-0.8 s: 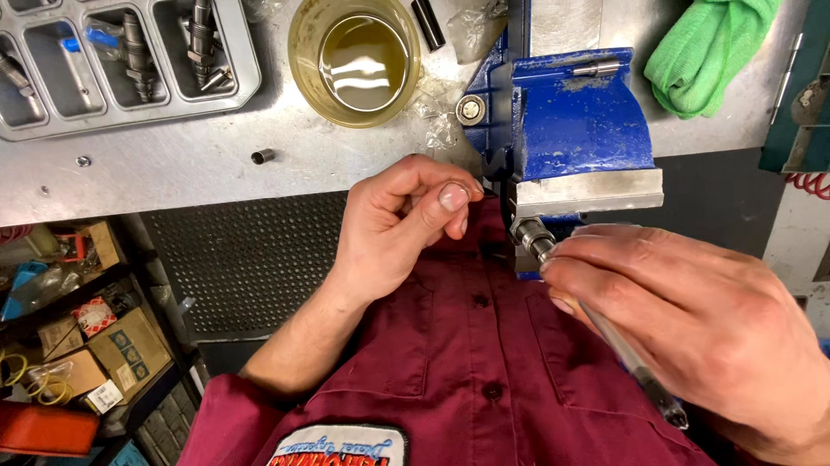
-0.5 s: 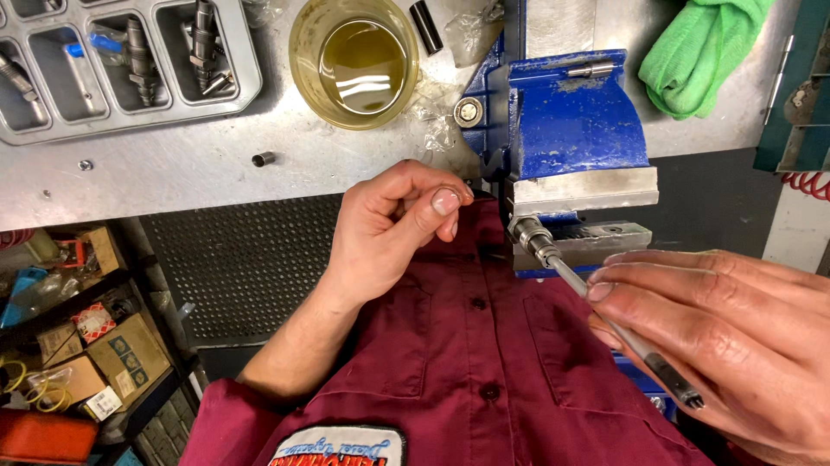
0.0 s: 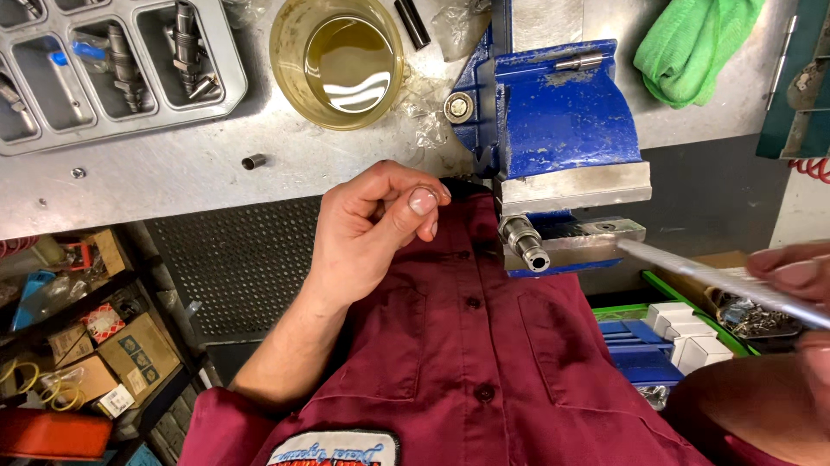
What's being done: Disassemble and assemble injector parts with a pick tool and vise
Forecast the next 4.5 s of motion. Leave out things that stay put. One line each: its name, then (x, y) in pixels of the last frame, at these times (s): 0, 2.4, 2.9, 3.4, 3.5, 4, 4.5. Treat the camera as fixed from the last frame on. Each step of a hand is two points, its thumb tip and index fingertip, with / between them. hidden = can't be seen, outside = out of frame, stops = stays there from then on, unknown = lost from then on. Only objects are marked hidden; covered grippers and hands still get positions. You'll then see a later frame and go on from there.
left hand: (429, 196)/(443, 198) (69, 117)/(74, 114) (73, 105)/(84, 118) outside outside/(8, 121) (96, 186)/(99, 120) (102, 185)/(115, 178)

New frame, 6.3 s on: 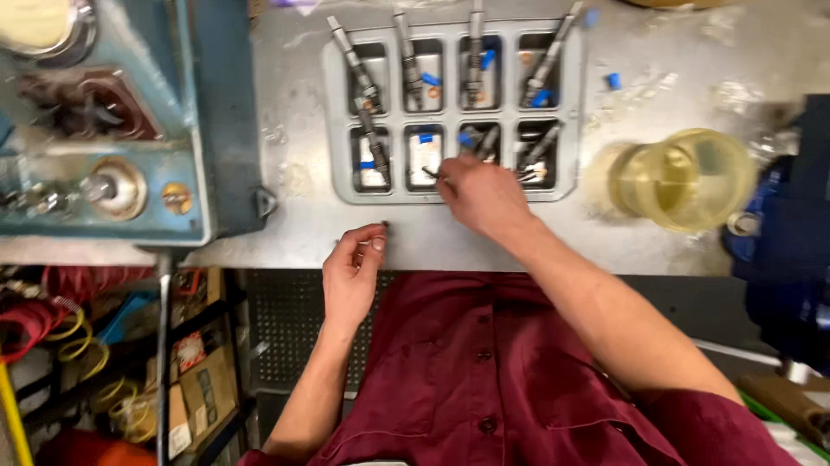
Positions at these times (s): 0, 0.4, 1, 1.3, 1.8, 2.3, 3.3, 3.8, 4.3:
small dark injector spring: (429, 172) (423, 156) (434, 160) (434, 160) (434, 160) hidden hidden hidden hidden
left hand: (376, 243)/(378, 229) (372, 250)/(366, 238) (395, 234)/(390, 214) (460, 239)/(464, 227) (671, 293)/(669, 278) (818, 358)/(809, 343) outside outside outside
right hand: (443, 187)/(446, 180) (435, 165)/(440, 162) (494, 254)/(491, 242) (682, 349)/(677, 323) outside outside outside outside outside

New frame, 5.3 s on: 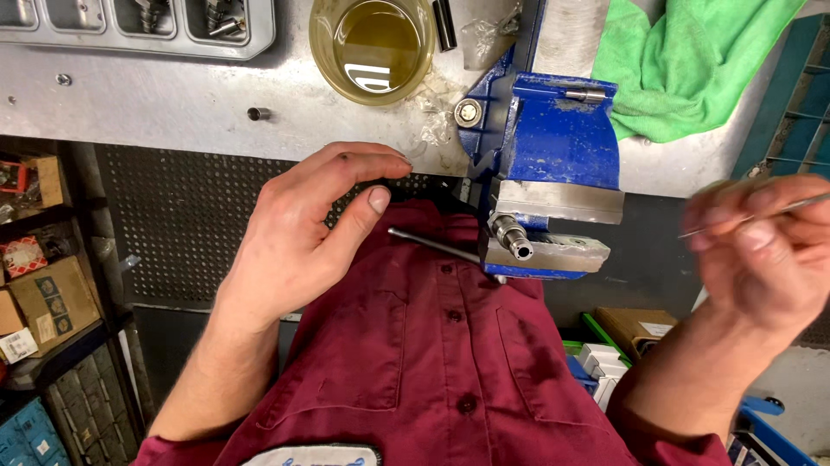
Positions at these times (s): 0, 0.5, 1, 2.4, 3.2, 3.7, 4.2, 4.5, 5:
thin steel pick tool: (759, 215) (582, 258) (546, 276) (554, 270) (585, 281) (578, 283) (571, 284) (546, 281) (642, 324)
left hand: (381, 190)/(405, 172) (366, 191)/(388, 169) (354, 192)/(374, 170) (348, 197)/(365, 175) (353, 195)/(369, 175) (352, 191)/(369, 170) (363, 192)/(379, 171) (360, 190)/(376, 167) (366, 182)/(380, 164)
right hand: (746, 234)/(756, 208) (547, 254)/(545, 253) (543, 292)/(531, 259) (552, 276)/(542, 269) (571, 281)/(557, 276) (562, 299)/(541, 279) (557, 285)/(543, 267) (540, 291)/(528, 275) (639, 340)/(623, 320)

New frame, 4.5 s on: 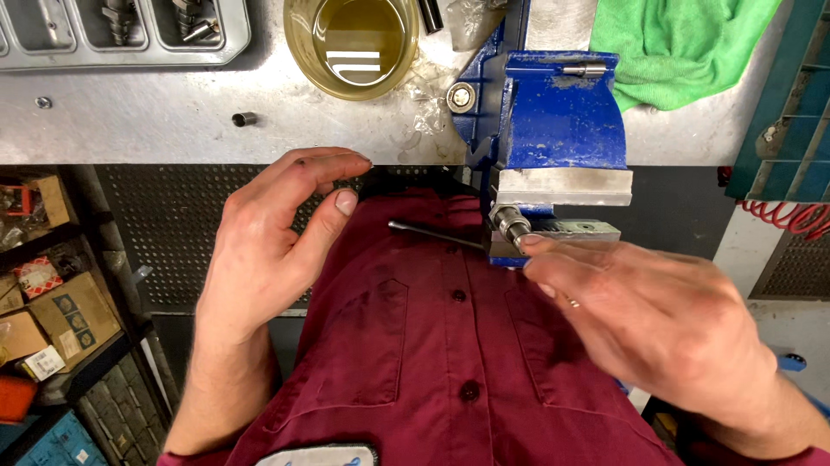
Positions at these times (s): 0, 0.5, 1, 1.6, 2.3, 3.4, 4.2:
thin steel pick tool: (554, 281) (663, 320) (597, 290) (651, 304) (766, 332) (566, 264) (769, 207)
left hand: (348, 195)/(363, 168) (353, 185)/(368, 164) (346, 187)/(361, 166) (326, 181)/(342, 148) (380, 184)/(396, 161) (382, 187)/(402, 162) (447, 223)/(470, 196)
right hand: (549, 287)/(534, 271) (659, 331)/(641, 312) (596, 305)/(564, 286) (590, 299)/(567, 293) (743, 331)/(765, 327) (561, 274)/(549, 254) (755, 234)/(743, 179)

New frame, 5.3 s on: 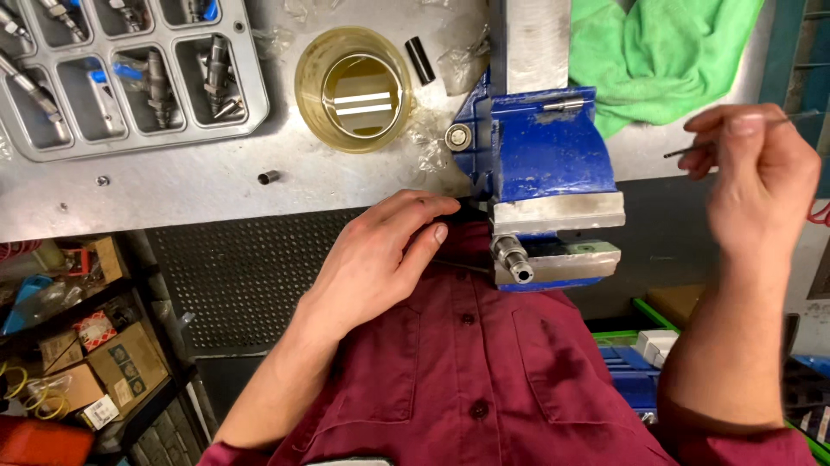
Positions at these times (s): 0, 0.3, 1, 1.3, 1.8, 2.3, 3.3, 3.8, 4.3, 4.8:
silver pen-style magnetic pickup tool with black end: hidden hidden hidden hidden (599, 62) (566, 60) (605, 366) (564, 347) (695, 378) (449, 224)
thin steel pick tool: (742, 133) (676, 55) (685, 15) hidden hidden hidden (643, 419) (567, 359) (764, 442) (750, 268)
green microfiber cloth: (661, 54) (661, 54) (661, 54) (682, 14) outside (689, 65) stops
left hand: (439, 229)/(457, 208) (448, 224)/(463, 204) (290, 198)/(284, 180) (292, 184)/(286, 161) (351, 178)/(353, 159) (367, 203)/(369, 182) (421, 229)/(429, 207) (416, 234)/(424, 209) (417, 244)/(428, 222) (447, 260)/(462, 241)
right hand: (743, 111)/(704, 135) (661, 66)/(664, 52) (684, 29)/outside (610, 82)/(661, 23) outside (569, 80)/(578, 67) (578, 346)/(585, 326) (593, 307)/(537, 291) (675, 373)/(642, 322) (828, 288)/(686, 252)

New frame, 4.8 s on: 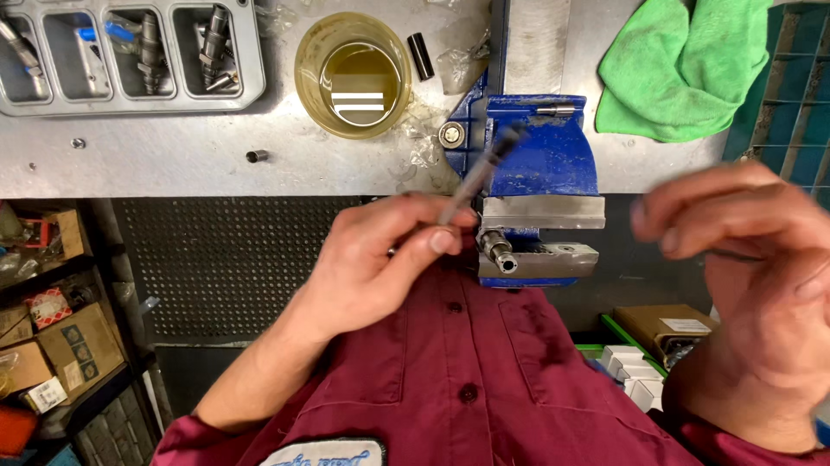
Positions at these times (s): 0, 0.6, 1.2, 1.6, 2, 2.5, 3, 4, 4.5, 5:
silver pen-style magnetic pickup tool with black end: (462, 197) (429, 147) (547, 157) (629, 168) (666, 226) (558, 312) (697, 267) hidden hidden hidden
thin steel pick tool: (739, 256) (636, 262) (570, 164) (679, 157) (718, 181) (550, 249) (767, 182) hidden hidden hidden
left hand: (451, 239)/(465, 223) (443, 216)/(473, 212) (496, 249)/(513, 227) (477, 242)/(503, 239) (444, 198)/(466, 203) (441, 203)/(466, 191) (446, 217)/(457, 225) (281, 185)/(279, 170) (81, 166)/(91, 152) (3, 142)/(14, 100)
right hand: (813, 269)/(678, 245) (581, 263)/(574, 246) (509, 185)/(512, 185) (656, 177)/(640, 148) (684, 230)/(663, 231) (541, 293)/(527, 265) (750, 272)/(734, 257) unknown

